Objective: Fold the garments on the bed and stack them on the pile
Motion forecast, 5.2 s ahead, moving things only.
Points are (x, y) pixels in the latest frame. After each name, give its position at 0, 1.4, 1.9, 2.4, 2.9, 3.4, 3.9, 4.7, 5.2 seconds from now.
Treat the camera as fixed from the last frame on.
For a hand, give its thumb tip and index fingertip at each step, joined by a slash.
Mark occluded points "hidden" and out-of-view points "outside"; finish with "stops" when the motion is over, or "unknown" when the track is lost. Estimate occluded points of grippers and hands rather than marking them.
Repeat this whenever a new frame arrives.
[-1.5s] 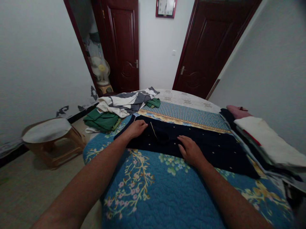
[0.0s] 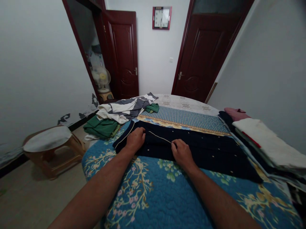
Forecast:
navy polo shirt with white trim: (184, 145) (170, 141) (170, 141) (170, 141) (171, 140) (156, 139) stops
left hand: (144, 133)/(145, 131) (155, 135)/(150, 128) (168, 140)/(166, 132) (168, 141)/(166, 133) (168, 141)/(166, 133) (168, 141)/(166, 133) (175, 146)/(180, 136) (186, 150)/(187, 145) (181, 144)/(182, 141)
right hand: (173, 144)/(171, 144) (224, 146)/(231, 146) (241, 149)/(245, 155) (240, 147)/(240, 149) (228, 138)/(227, 138) (183, 139)/(183, 137) (203, 132)/(199, 130) (219, 135)/(213, 132) (207, 138)/(202, 133)

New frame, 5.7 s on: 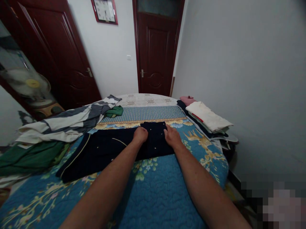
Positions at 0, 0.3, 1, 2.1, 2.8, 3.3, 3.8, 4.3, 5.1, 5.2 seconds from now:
navy polo shirt with white trim: (122, 146) (122, 145) (119, 146) (121, 147) (119, 147) (124, 147) (119, 147) (102, 153) (105, 151) (105, 151)
right hand: (165, 130)/(166, 125) (166, 133)/(167, 126) (160, 135)/(161, 127) (154, 124)/(159, 121) (165, 138)/(168, 131) (167, 135)/(168, 137) (153, 125)/(154, 125) (120, 135)/(120, 134) (130, 143)/(130, 134) (129, 145)/(130, 136)

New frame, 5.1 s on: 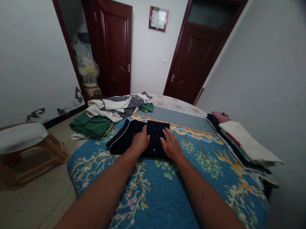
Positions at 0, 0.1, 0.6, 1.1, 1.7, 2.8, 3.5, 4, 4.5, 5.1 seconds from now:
navy polo shirt with white trim: (140, 138) (140, 138) (140, 138) (140, 139) (141, 138) (141, 138) (145, 140) (145, 139) (172, 137) (180, 144)
left hand: (149, 136)/(145, 126) (148, 135)/(147, 126) (156, 140)/(154, 131) (156, 140)/(154, 131) (155, 140)/(154, 131) (149, 130)/(149, 127) (126, 128)/(123, 132) (126, 129)/(126, 130) unknown
right hand: (162, 139)/(162, 131) (160, 140)/(161, 132) (159, 137)/(162, 130) (159, 124)/(163, 126) (161, 135)/(167, 129) (165, 148)/(170, 138) (168, 136)/(169, 143) (164, 136)/(166, 135) (191, 135)/(191, 133) (198, 140)/(199, 140)

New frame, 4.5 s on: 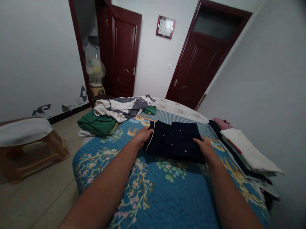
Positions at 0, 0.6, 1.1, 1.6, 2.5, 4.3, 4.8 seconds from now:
navy polo shirt with white trim: (174, 141) (182, 148) (167, 142) (161, 141) (162, 144) (163, 142) (179, 125)
right hand: (193, 140)/(193, 138) (199, 144)/(200, 145) (170, 129)/(170, 127) (163, 145)/(166, 136) (170, 133)/(170, 127) (172, 138)/(170, 141) (182, 127)/(183, 120)

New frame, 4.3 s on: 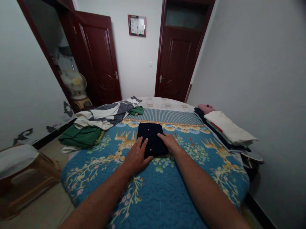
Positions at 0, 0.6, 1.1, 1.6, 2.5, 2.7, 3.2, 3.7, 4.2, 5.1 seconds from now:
navy polo shirt with white trim: (152, 139) (161, 119) (159, 138) stops
left hand: (150, 156)/(147, 139) (142, 142)/(139, 132) (142, 141)/(142, 136) (146, 132)/(146, 134) (145, 131)/(144, 134) (147, 131)/(147, 131) (144, 130)/(144, 131) (143, 130)/(144, 129) (144, 132)/(142, 128) (145, 128)/(147, 124)
right hand: (157, 134)/(157, 136) (163, 121)/(164, 114) (167, 150)/(164, 143) (175, 135)/(175, 135) (174, 133)/(174, 133) (174, 132)/(175, 133) (175, 133)/(175, 133) (176, 133)/(174, 132) (175, 136)/(177, 128) (176, 133)/(177, 126)

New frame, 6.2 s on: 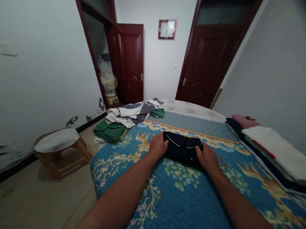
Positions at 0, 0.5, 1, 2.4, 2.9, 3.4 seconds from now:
navy polo shirt with white trim: (183, 149) (183, 150) (183, 148) (264, 96) (254, 119) hidden
left hand: (168, 141)/(164, 133) (169, 143)/(169, 139) (170, 141)/(169, 134) (174, 139)/(170, 139) stops

